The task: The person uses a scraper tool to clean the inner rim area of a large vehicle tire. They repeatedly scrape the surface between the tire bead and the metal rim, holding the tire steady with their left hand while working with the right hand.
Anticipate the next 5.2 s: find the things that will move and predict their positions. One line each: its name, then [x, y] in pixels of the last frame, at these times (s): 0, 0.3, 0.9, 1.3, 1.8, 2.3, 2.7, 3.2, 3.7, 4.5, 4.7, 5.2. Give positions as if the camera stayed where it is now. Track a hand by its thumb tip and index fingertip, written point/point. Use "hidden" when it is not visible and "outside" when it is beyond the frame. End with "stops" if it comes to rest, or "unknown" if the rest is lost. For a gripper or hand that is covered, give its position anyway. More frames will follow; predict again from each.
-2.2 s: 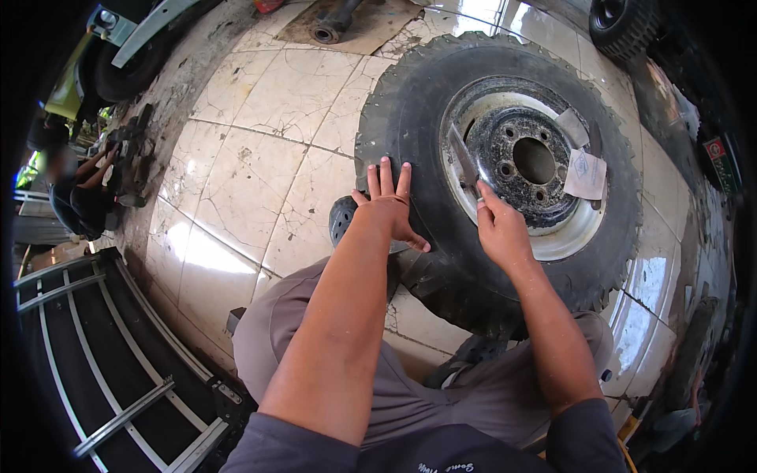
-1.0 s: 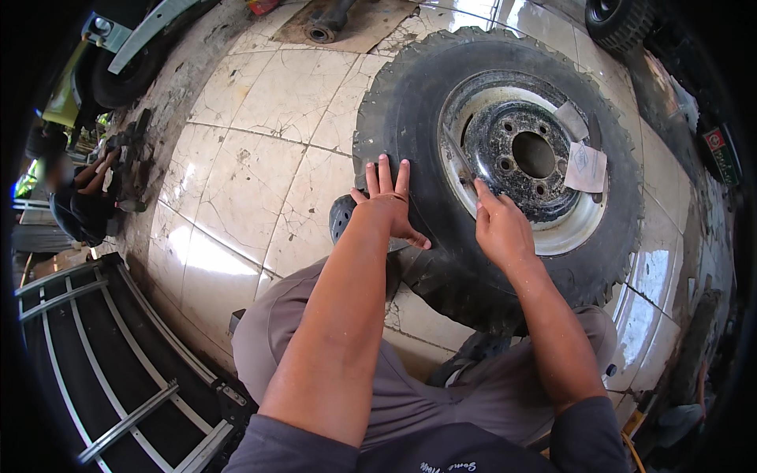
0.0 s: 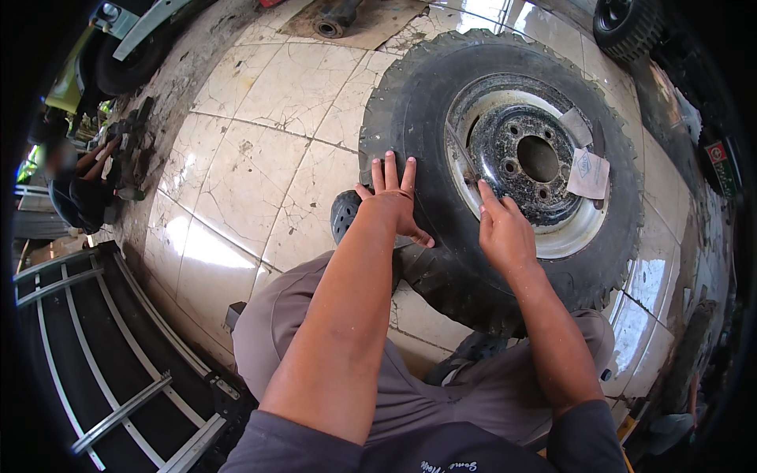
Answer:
metal scraper with blue handle: [475, 176] [476, 177] [474, 180] [475, 186] [476, 185] [480, 190] [509, 188] [479, 199] [483, 193] [482, 191] [480, 200] [485, 182]
right hand: [486, 213]/[483, 187] [485, 212]/[483, 186] [485, 214]/[482, 189] [486, 216]/[483, 190] [490, 216]/[485, 191] [489, 219]/[487, 194] [508, 224]/[510, 197] [485, 231]/[486, 201] [490, 227]/[490, 198] [488, 228]/[489, 197] [487, 233]/[486, 203] [493, 227]/[494, 194]

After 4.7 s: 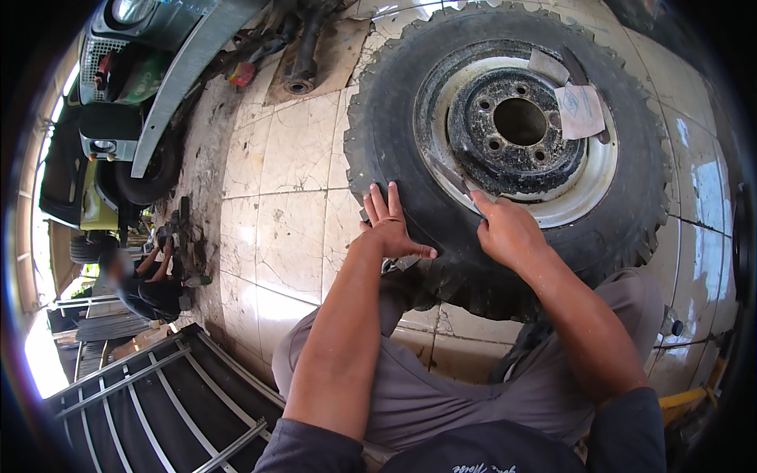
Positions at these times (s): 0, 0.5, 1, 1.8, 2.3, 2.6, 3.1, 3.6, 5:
metal scraper with blue handle: [468, 193] [463, 174] [467, 189] [468, 194] [463, 183] [463, 185] [466, 193] [473, 183] [468, 194]

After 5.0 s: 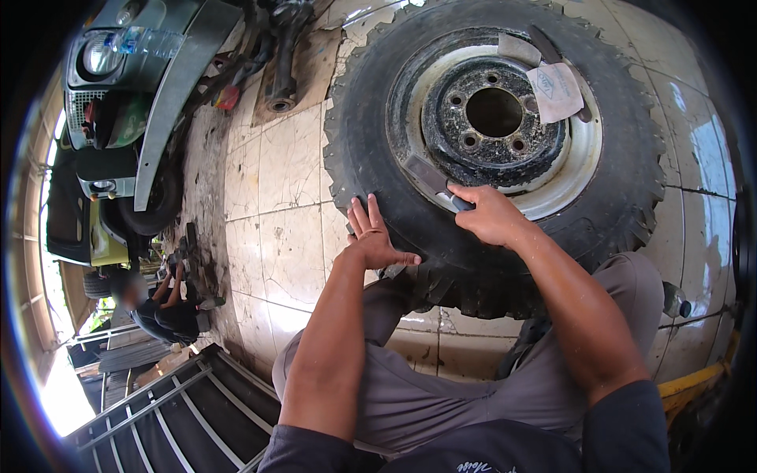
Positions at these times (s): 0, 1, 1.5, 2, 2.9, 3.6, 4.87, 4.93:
right hand: [463, 216]/[453, 185] [465, 212]/[458, 180] [462, 216]/[451, 183] [464, 210]/[455, 179] [460, 218]/[447, 188] [462, 204]/[451, 170] [465, 198]/[449, 170] [465, 198]/[448, 170]

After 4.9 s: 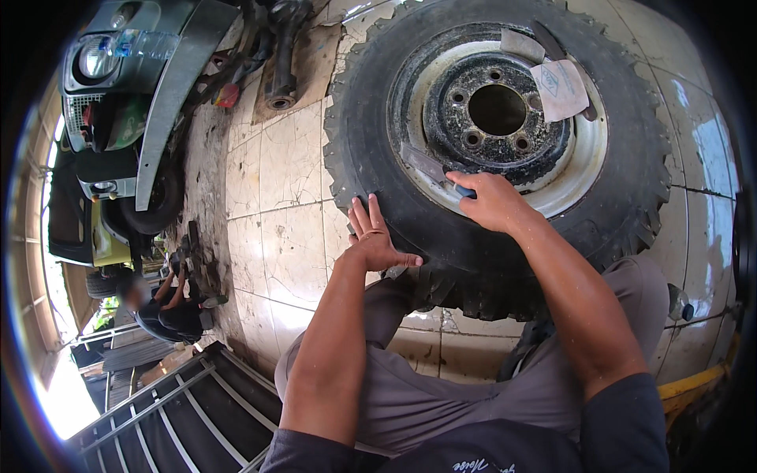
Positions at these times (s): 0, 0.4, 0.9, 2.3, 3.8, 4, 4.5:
metal scraper with blue handle: [452, 182] [449, 171] [452, 184] [450, 201] [457, 188] [472, 199] [458, 175]
right hand: [467, 199]/[450, 169] [464, 196]/[450, 169] [466, 199]/[451, 170] [454, 206]/[455, 188] [458, 196]/[463, 178] [479, 211]/[476, 189] [466, 188]/[462, 167]

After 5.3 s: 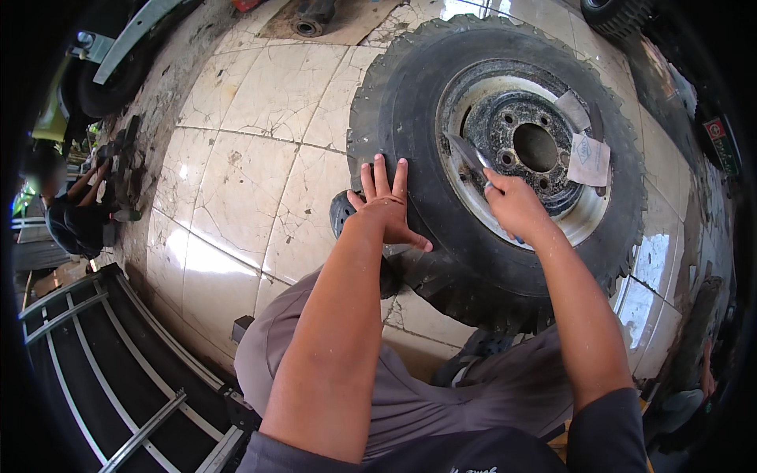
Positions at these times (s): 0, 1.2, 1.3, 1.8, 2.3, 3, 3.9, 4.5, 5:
metal scraper with blue handle: [488, 182] [485, 183] [483, 184] [478, 170] [478, 188] [491, 194] [493, 193] [479, 187] [478, 193]
right hand: [493, 193]/[487, 172] [495, 179]/[482, 183] [493, 179]/[481, 183] [480, 166]/[471, 173] [483, 175]/[472, 180] [493, 201]/[491, 185] [496, 213]/[495, 186] [487, 222]/[483, 190] [489, 222]/[484, 192]

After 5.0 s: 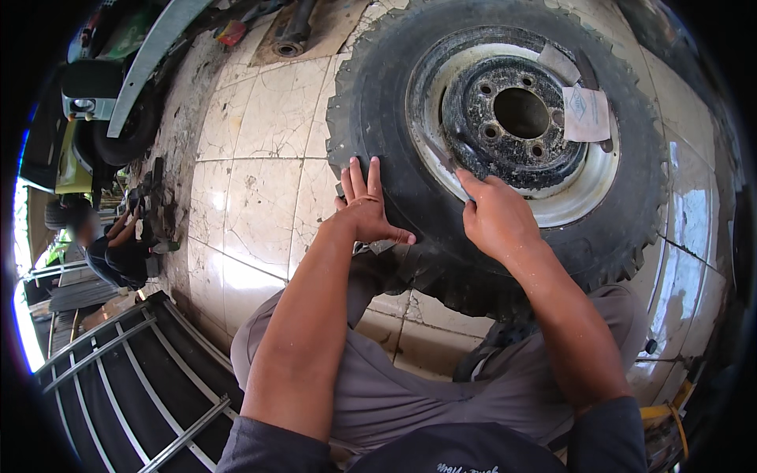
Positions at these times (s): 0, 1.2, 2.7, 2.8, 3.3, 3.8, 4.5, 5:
right hand: [474, 202]/[465, 170] [472, 206]/[463, 172] [469, 191]/[461, 172] [472, 188]/[465, 164] [468, 189]/[463, 159] [467, 189]/[460, 162] [467, 184]/[463, 151] [466, 186]/[460, 159]

